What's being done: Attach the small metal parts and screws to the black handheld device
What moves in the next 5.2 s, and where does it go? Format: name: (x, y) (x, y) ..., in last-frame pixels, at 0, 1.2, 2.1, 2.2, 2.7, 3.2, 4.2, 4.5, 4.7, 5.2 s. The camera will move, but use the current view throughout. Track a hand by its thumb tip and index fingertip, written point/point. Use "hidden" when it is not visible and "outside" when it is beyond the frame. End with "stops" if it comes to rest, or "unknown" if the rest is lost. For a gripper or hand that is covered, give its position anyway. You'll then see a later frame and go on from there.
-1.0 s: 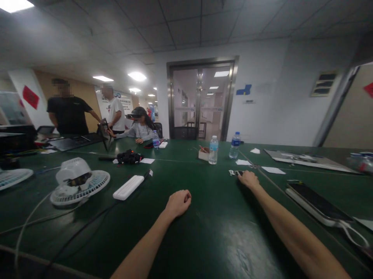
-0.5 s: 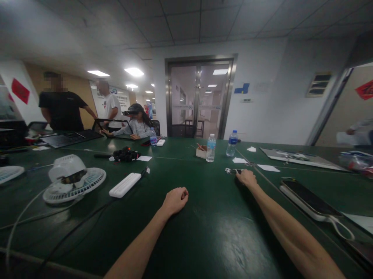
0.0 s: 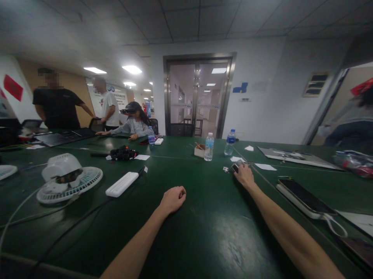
black handheld device with silver frame: (236, 168) (239, 174) (243, 176) (237, 178) (200, 209) stops
left hand: (185, 195)/(185, 196) (185, 195)/(186, 196) (185, 195)/(186, 196) (185, 194)/(186, 195) (189, 199)/(189, 191) (193, 198)/(193, 189) (194, 198)/(199, 195) stops
right hand: (236, 171)/(239, 168) (237, 169)/(237, 172) (239, 170)/(238, 175) (233, 176)/(235, 180) (200, 204)/(203, 200) (236, 179)/(245, 174) (220, 167)/(222, 164) (220, 172)/(220, 169) (219, 179)/(219, 174) (215, 186)/(215, 180)

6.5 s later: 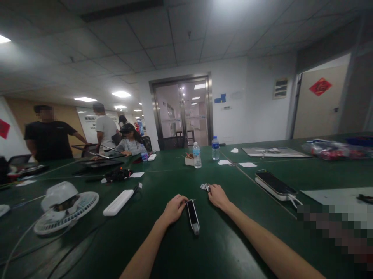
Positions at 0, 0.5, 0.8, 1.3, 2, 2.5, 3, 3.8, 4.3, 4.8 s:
right hand: (210, 191)/(209, 189) (212, 190)/(208, 189) (216, 189)/(211, 184) (214, 187)/(214, 189) (215, 190)/(214, 192) (214, 190)/(215, 190) (214, 187)/(214, 189) (218, 191)/(215, 189) (216, 188)/(214, 189) (216, 191)/(216, 192)

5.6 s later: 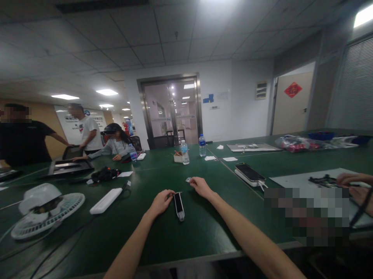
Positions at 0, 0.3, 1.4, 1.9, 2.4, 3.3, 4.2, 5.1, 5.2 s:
right hand: (192, 184)/(190, 184) (202, 181)/(201, 180) (199, 187)/(200, 182) (200, 187)/(199, 186) (200, 187)/(200, 184) (190, 185)/(190, 184) (176, 195)/(178, 191) stops

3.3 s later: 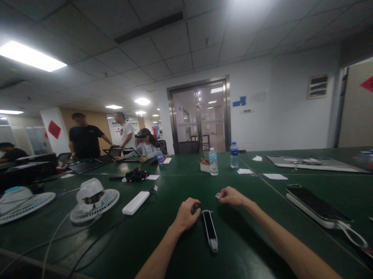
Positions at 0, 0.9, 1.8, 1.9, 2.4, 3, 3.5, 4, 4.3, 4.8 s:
small screw: hidden hidden hidden hidden hidden hidden hidden hidden (210, 193) (198, 198)
left hand: (200, 210)/(201, 205) (205, 213)/(205, 210) (204, 210)/(205, 208) (204, 210)/(205, 208) (201, 209)/(204, 205) (200, 208)/(202, 205) (201, 208)/(203, 205) (199, 207)/(201, 204) (200, 202)/(200, 201) (199, 199)/(200, 199)
right hand: (221, 201)/(221, 201) (205, 213)/(207, 207) (205, 210)/(206, 205) (205, 210)/(206, 204) (202, 209)/(205, 204) (227, 187)/(225, 186) (229, 194)/(225, 194) (230, 193)/(228, 194) (212, 195)/(211, 194) (199, 200)/(198, 199)

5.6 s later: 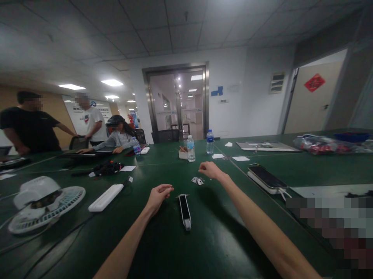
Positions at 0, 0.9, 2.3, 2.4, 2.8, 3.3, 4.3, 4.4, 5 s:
right hand: (199, 171)/(200, 171) (200, 178)/(199, 179) unknown

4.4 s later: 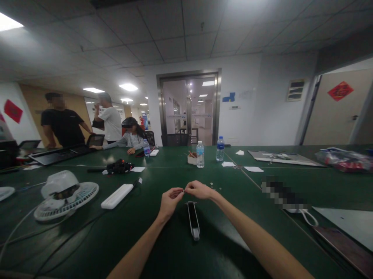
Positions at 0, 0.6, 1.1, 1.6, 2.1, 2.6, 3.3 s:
right hand: (186, 191)/(187, 195) (211, 179)/(212, 182) (219, 184)/(217, 183) (214, 183)/(211, 182) (215, 185)/(213, 185) (207, 188)/(207, 189) (190, 189)/(189, 190)

